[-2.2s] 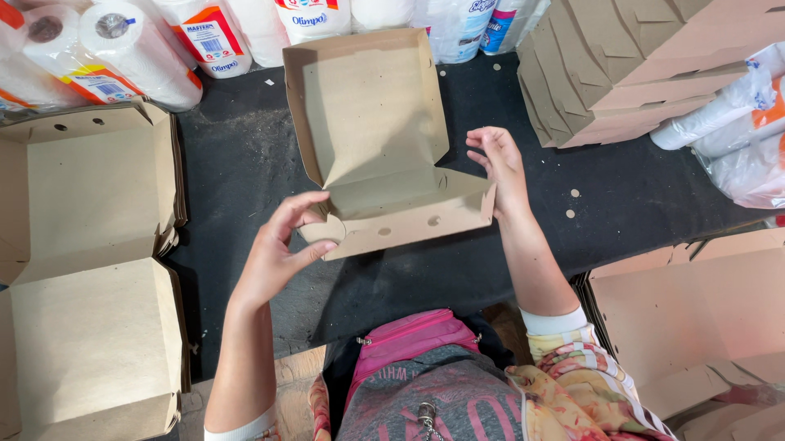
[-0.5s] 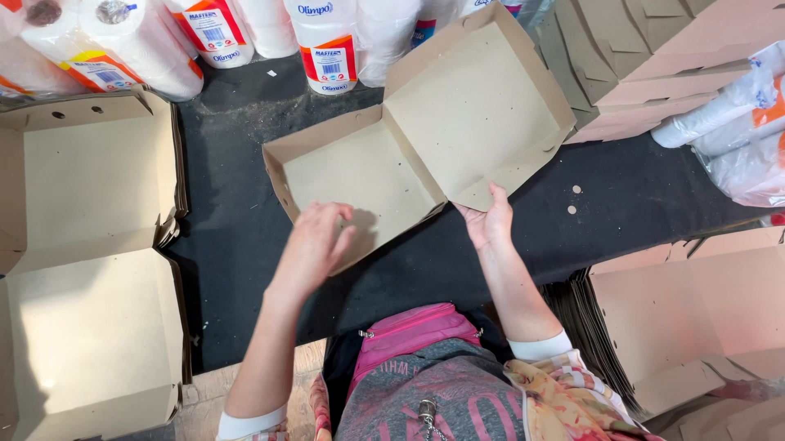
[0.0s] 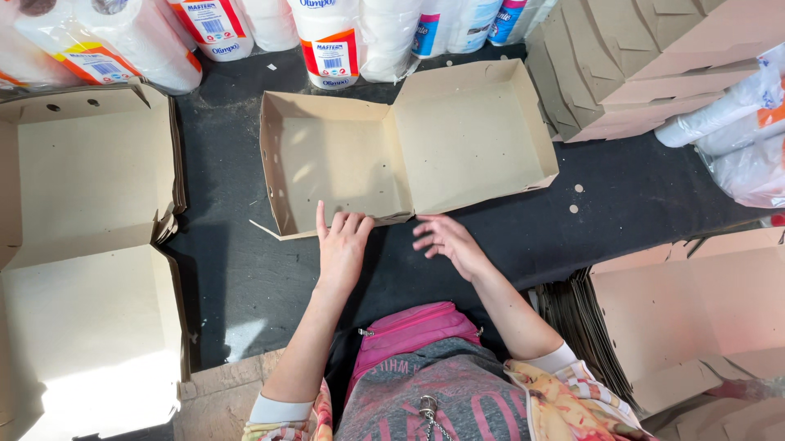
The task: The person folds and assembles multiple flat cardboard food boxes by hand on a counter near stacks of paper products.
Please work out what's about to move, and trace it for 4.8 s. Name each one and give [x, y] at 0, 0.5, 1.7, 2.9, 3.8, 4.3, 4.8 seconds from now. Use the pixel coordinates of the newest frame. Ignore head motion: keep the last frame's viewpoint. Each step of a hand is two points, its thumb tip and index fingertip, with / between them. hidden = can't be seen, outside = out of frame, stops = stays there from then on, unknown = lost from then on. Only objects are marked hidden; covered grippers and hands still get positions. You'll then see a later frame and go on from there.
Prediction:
brown cardboard clamshell box: [402, 157] [400, 158] [374, 169] [342, 180] [344, 177] [345, 180] [352, 180]
left hand: [368, 230]/[369, 229] [365, 232]/[372, 225] [321, 246]/[333, 237] [453, 226]/[456, 224] [449, 223]/[455, 216] [456, 197]/[458, 186] [403, 108]/[387, 111]
right hand: [434, 221]/[424, 216] [403, 227]/[396, 218] [442, 227]/[444, 212] [477, 221]/[479, 215] [474, 215]/[470, 214] [517, 211]/[507, 205] [528, 211]/[517, 206]

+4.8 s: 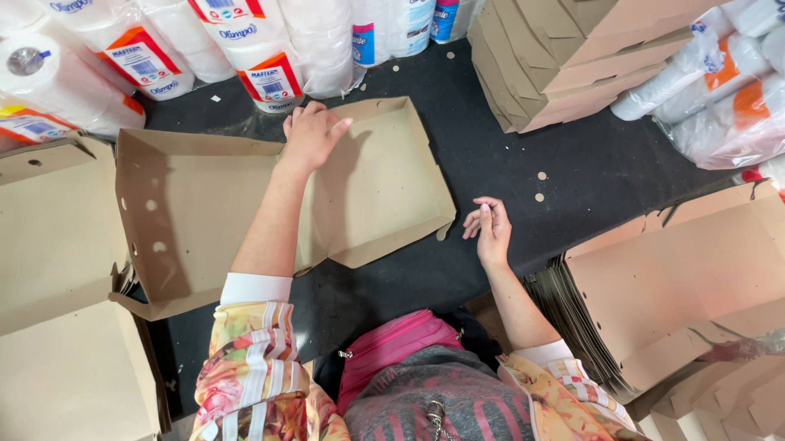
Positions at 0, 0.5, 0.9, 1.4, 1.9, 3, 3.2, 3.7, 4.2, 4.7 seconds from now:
brown cardboard clamshell box: [307, 198] [287, 153] [210, 141] [234, 192] [267, 198] [315, 172] [326, 178] [334, 179] [325, 181] [326, 180]
left hand: [348, 120]/[334, 124] [159, 53]/[224, 34] outside/[42, 128] [151, 332]/[169, 278] [274, 279]/[251, 270] [344, 227]/[345, 232] [332, 243]/[332, 242] [225, 275]/[225, 276] [218, 269]/[223, 264] [226, 270]/[228, 269]
right hand: [487, 204]/[476, 200] [482, 204]/[472, 203] [396, 239]/[389, 237] [358, 283]/[348, 279] [400, 230]/[394, 224] [448, 203]/[442, 201] [465, 201]/[459, 198] [387, 230]/[378, 228] [311, 249]/[295, 245] [312, 244]/[297, 245]

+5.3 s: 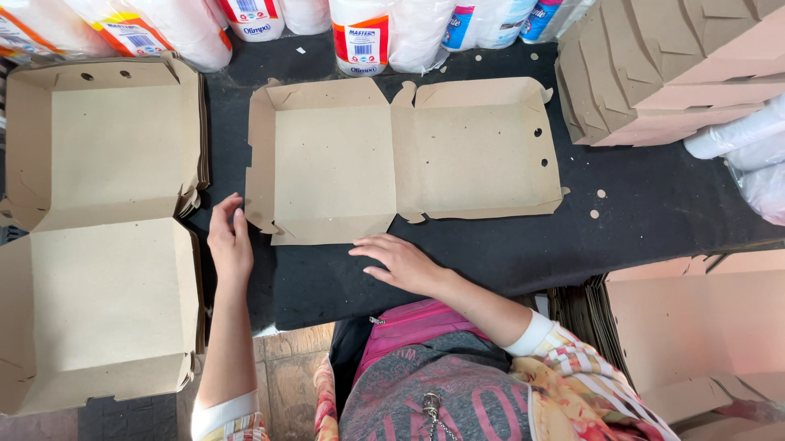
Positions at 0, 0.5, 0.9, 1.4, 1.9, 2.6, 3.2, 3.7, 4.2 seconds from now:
brown cardboard clamshell box: [402, 159] [409, 158] [348, 191] [138, 258] [101, 255] [115, 243] [109, 232] stops
left hand: [237, 211]/[242, 203] [259, 206]/[256, 187] [187, 318]/[171, 294] outside [133, 438]/outside [134, 406]/[142, 409] [141, 384]/[145, 382] [51, 358]/[16, 359] [446, 174]/[443, 154]
right hand: [371, 265]/[358, 252] [492, 223]/[486, 213] [484, 218]/[473, 202] [267, 183]/[250, 177] [257, 235]/[245, 225] [301, 235]/[290, 230] [311, 227]/[300, 223] [421, 208]/[407, 205] [575, 263]/[564, 253]

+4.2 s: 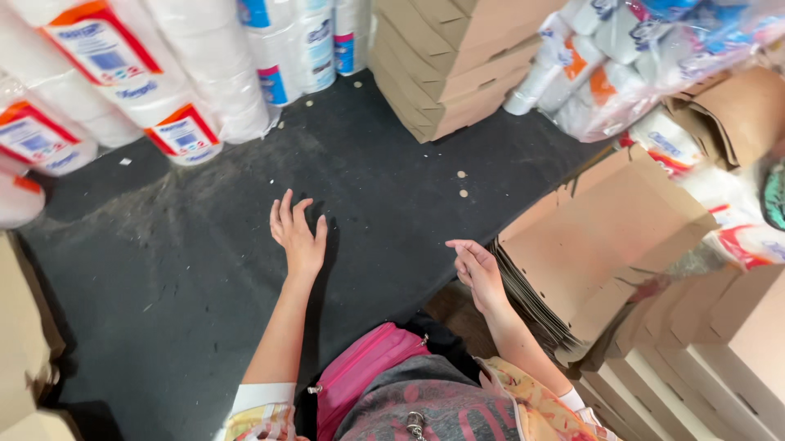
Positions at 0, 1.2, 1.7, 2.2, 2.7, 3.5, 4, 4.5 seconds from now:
brown cardboard clamshell box: hidden hidden [353, 86] [236, 204] [251, 222] [247, 213] [241, 209] [221, 198]
left hand: [319, 220]/[307, 205] [347, 217]/[329, 202] [328, 212]/[267, 198] [246, 258]/[225, 227] [219, 276]/[147, 246] [254, 250]/[247, 224] [257, 245]/[243, 219] [238, 268]/[208, 248]

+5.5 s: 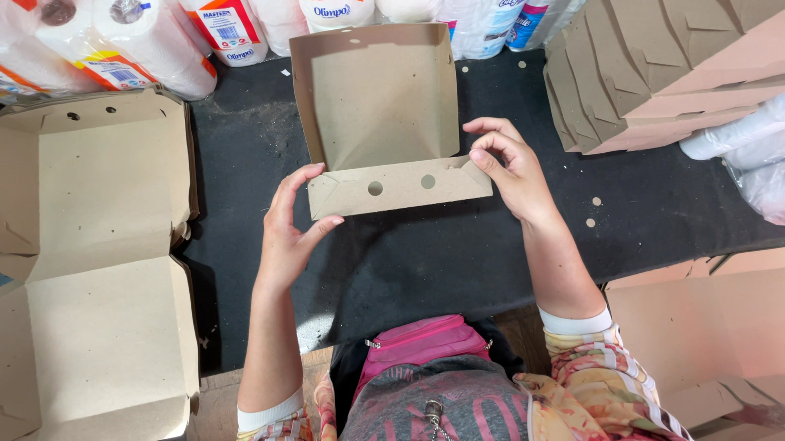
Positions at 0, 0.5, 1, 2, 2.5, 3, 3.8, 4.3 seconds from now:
brown cardboard clamshell box: [383, 137] [385, 138] [382, 148] [387, 176] [415, 161] stops
left hand: [344, 218]/[317, 169] [340, 212]/[316, 169] [334, 214]/[330, 206] [347, 302]/[357, 289] [309, 265]/[320, 263] [411, 256]/[411, 253] [379, 229]/[384, 225] [383, 228]/[385, 224]
right hand: [471, 152]/[471, 161] [515, 136]/[498, 151] [514, 143]/[498, 159] [450, 130]/[462, 123] [515, 138]/[506, 143] [501, 190]/[490, 188] [411, 236]/[404, 224] [414, 223]/[408, 220]

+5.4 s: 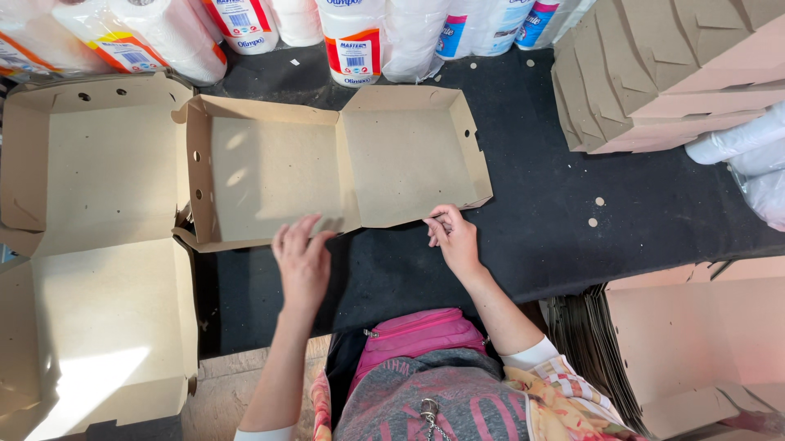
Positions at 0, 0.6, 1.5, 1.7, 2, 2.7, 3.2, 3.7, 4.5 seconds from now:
brown cardboard clamshell box: [346, 169] [348, 171] [346, 174] [348, 175] [349, 175] [348, 174] [348, 171] [375, 157] [247, 85]
left hand: [324, 244]/[334, 239] [408, 238]/[409, 228] [407, 240]/[408, 228] [407, 240]/[409, 229] [425, 241]/[428, 232] [456, 219]/[465, 215] [433, 120]/[422, 115] [410, 64]/[394, 72] outside/[35, 58]
right hand: [428, 219]/[431, 216] [490, 211]/[487, 212] [478, 215]/[474, 215] [478, 216]/[474, 218] [480, 217]/[477, 216] [500, 215]/[495, 214] [542, 214]/[556, 195] [547, 214]/[558, 198] [532, 218]/[539, 203]

